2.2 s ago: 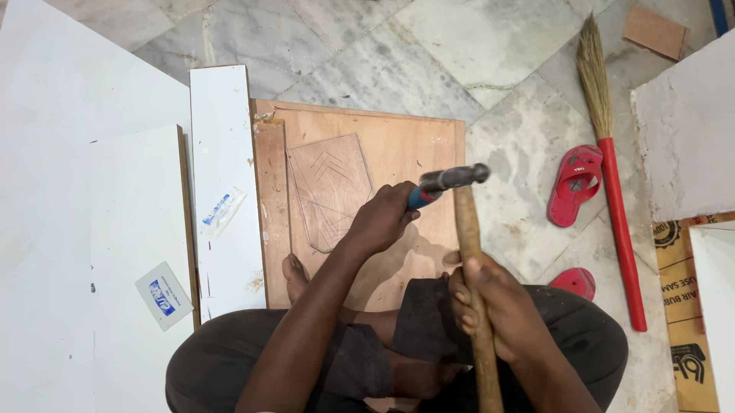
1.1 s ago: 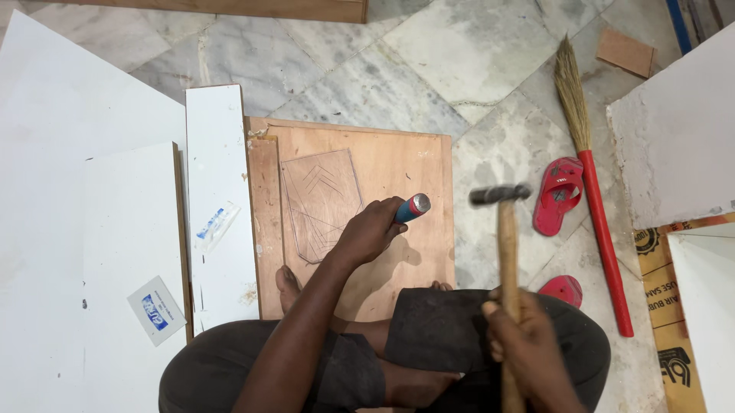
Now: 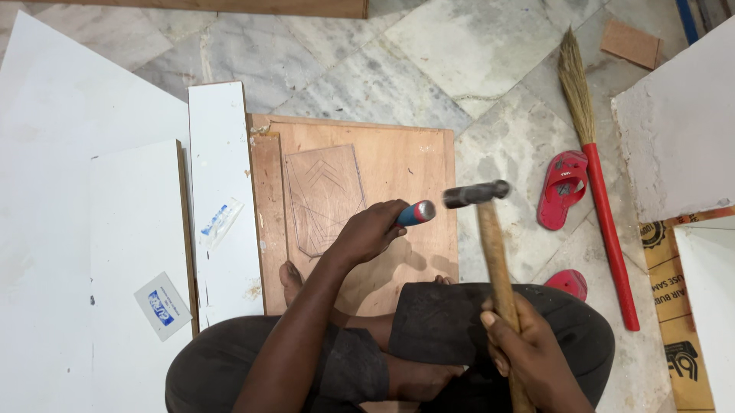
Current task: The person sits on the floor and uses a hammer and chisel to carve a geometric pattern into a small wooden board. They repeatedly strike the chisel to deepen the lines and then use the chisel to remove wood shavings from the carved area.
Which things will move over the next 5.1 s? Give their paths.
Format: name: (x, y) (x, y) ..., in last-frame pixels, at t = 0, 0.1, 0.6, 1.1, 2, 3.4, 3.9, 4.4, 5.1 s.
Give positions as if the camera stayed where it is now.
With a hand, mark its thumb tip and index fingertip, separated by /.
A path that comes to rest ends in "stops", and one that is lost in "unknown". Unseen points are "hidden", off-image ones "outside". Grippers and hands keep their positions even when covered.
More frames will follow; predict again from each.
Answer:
ball-peen hammer with wooden handle: (496, 262) (517, 264) (480, 277) (473, 275) (539, 256) (483, 280) (471, 283) (473, 283) (488, 254)
chisel with blue and red handle: (408, 216) (402, 213) (399, 213) (402, 215) (405, 214) (370, 191) (402, 199) (413, 201) (408, 202)
left hand: (407, 230)/(407, 217) (405, 229)/(402, 217) (402, 231)/(400, 216) (401, 232)/(401, 217) (401, 230)/(402, 214) (383, 201)/(382, 190) (408, 213)/(404, 193) (410, 215)/(416, 197) (408, 217)/(412, 201)
right hand: (486, 313)/(482, 311) (498, 314)/(495, 311) (470, 319)/(466, 321) (464, 314)/(458, 315) (520, 316)/(515, 305) (473, 308)/(470, 317) (463, 311)/(460, 319) (466, 312)/(463, 320) (482, 304)/(479, 307)

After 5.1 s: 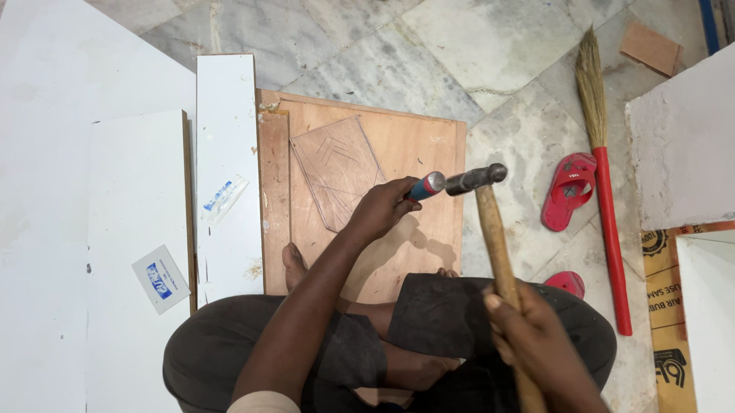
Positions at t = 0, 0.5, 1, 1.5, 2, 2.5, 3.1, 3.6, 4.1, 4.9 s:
ball-peen hammer with wooden handle: (497, 250) (491, 250) (482, 258) (476, 259) (473, 258) (474, 258) (575, 255) (505, 259) (492, 263) (487, 261)
chisel with blue and red handle: (418, 190) (419, 192) (385, 171) (413, 190) (428, 211) (429, 212) (429, 215) (428, 214) (423, 212) (420, 208)
left hand: (417, 206)/(422, 190) (419, 209)/(422, 190) (400, 183)/(399, 171) (414, 206)/(417, 185) (422, 220)/(434, 202) (425, 221)/(436, 204) (428, 226)/(436, 208) (423, 225)/(432, 207) (420, 224)/(429, 207) (418, 219)/(428, 202)
right hand: (487, 300)/(484, 303) (493, 290)/(485, 292) (478, 280)/(468, 288) (473, 279)/(462, 287) (470, 280)/(460, 287) (470, 280)/(461, 288) (546, 323)/(540, 303) (503, 325)/(502, 319) (485, 317)/(482, 312) (481, 300)/(471, 300)

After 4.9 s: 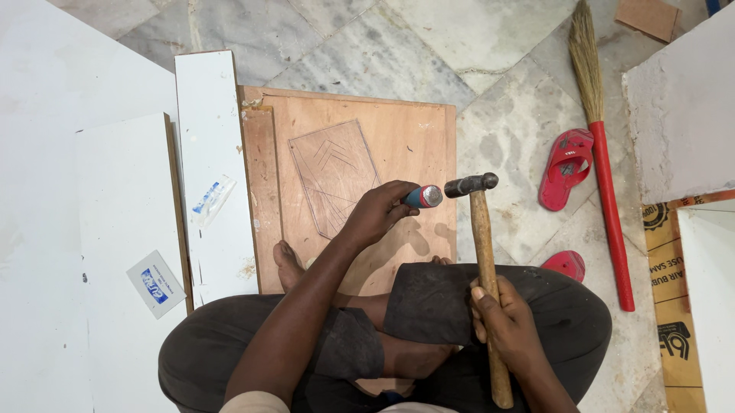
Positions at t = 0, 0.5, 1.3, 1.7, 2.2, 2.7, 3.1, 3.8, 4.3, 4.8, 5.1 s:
ball-peen hammer with wooden handle: (483, 249) (575, 237) (478, 259) (478, 259) (476, 259) (478, 258) (565, 247) (529, 258) (512, 258) (511, 255) (530, 244)
chisel with blue and red handle: (413, 198) (415, 194) (386, 176) (407, 186) (430, 193) (441, 193) (444, 202) (441, 198) (408, 182) (428, 190) (431, 189)
left hand: (412, 210)/(421, 192) (413, 205)/(420, 188) (399, 188)/(399, 176) (414, 196)/(411, 179) (427, 206)/(434, 186) (438, 206)/(443, 187) (439, 215)/(443, 197) (435, 212)/(440, 193) (413, 194)/(413, 175) (423, 202)/(431, 184) (427, 202)/(433, 184)
right hand: (479, 289)/(470, 290) (553, 311)/(542, 289) (480, 292)/(474, 297) (479, 290)/(473, 297) (477, 293)/(471, 298) (478, 294)/(471, 297) (552, 298)/(535, 286) (526, 299)/(507, 297) (512, 291)/(496, 291) (510, 290)/(494, 290) (526, 295)/(509, 285)

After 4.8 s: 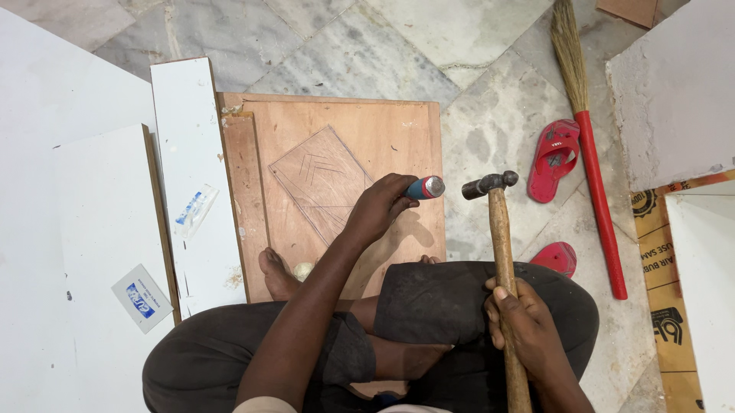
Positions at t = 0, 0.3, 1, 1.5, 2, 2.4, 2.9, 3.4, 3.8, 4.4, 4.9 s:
ball-peen hammer with wooden handle: (502, 251) (520, 241) (506, 255) (514, 244) (509, 243) (506, 245) (502, 245) (497, 244) (496, 244) (500, 244) (595, 251)
chisel with blue and red handle: (416, 189) (419, 189) (384, 179) (401, 182) (409, 185) (415, 190) (423, 191) (429, 189) stops
left hand: (412, 202)/(419, 183) (415, 201)/(421, 184) (385, 193)/(392, 175) (406, 194)/(406, 174) (407, 199)/(413, 178) (412, 202)/(419, 183) (419, 205)/(424, 185) (425, 204)/(426, 187) stops
right hand: (502, 287)/(486, 288) (516, 293)/(500, 283) (507, 276)/(489, 278) (517, 272)/(495, 270) (510, 273)/(490, 271) (507, 278)/(487, 273) (504, 279)/(485, 274) (499, 280)/(479, 274) (498, 281)/(478, 274) (503, 283)/(481, 276) (584, 330)/(558, 299)

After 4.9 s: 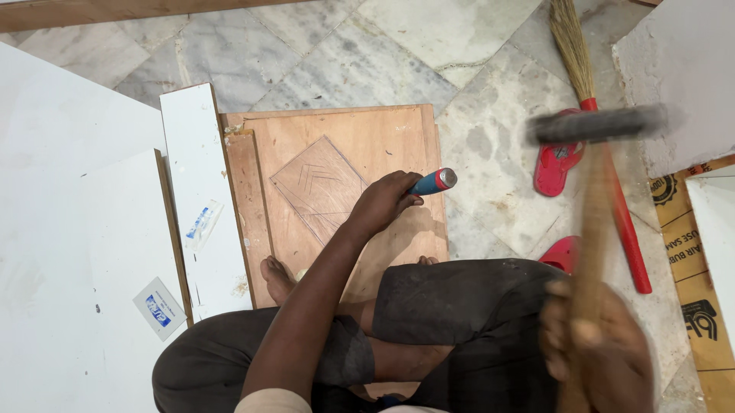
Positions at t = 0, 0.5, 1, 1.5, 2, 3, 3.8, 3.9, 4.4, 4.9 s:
ball-peen hammer with wooden handle: (593, 239) (499, 254) (493, 249) (491, 250) (490, 250) (491, 224) (502, 218) stops
chisel with blue and red handle: (425, 186) (419, 183) (377, 166) (412, 177) (413, 176) (422, 184) (406, 171) (411, 174) (404, 168) (403, 169)
left hand: (422, 201)/(422, 186) (416, 200)/(413, 186) (382, 181)/(383, 164) (413, 193)/(414, 178) (412, 192)/(413, 176) (416, 201)/(416, 179) (409, 188)/(406, 171) (412, 190)/(410, 175) (407, 184)/(403, 169) (407, 184)/(402, 170)
right hand: (583, 323)/(557, 291) (498, 290)/(483, 293) (491, 286)/(476, 286) (489, 286)/(473, 285) (488, 286)/(473, 286) (492, 273)/(486, 280) (496, 254)/(480, 254) stops

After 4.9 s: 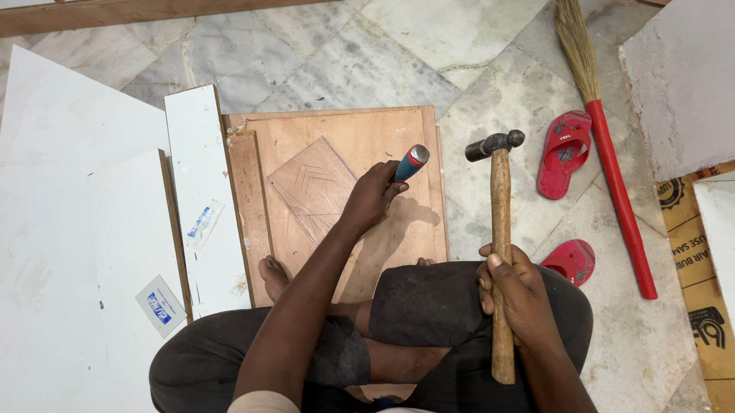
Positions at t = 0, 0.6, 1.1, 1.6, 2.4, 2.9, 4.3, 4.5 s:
ball-peen hammer with wooden handle: (501, 218) (514, 208) (483, 212) (495, 216) (497, 215) (683, 217) (492, 229) (493, 230)
chisel with blue and red handle: (404, 170) (411, 171) (406, 173) (342, 154) (407, 179) (408, 186) (390, 173) (407, 176)
left hand: (407, 184)/(403, 171) (412, 187)/(406, 172) (405, 190)/(402, 173) (358, 167)/(357, 157) (406, 195)/(405, 185) (406, 200)/(407, 185) (397, 188)/(394, 171) (409, 191)/(408, 174)
right hand: (494, 254)/(478, 255) (515, 255)/(494, 254) (488, 255)/(476, 260) (495, 239)/(479, 245) (496, 236)/(480, 242) (620, 315)/(590, 276) (491, 258)/(474, 265) (491, 258)/(474, 265)

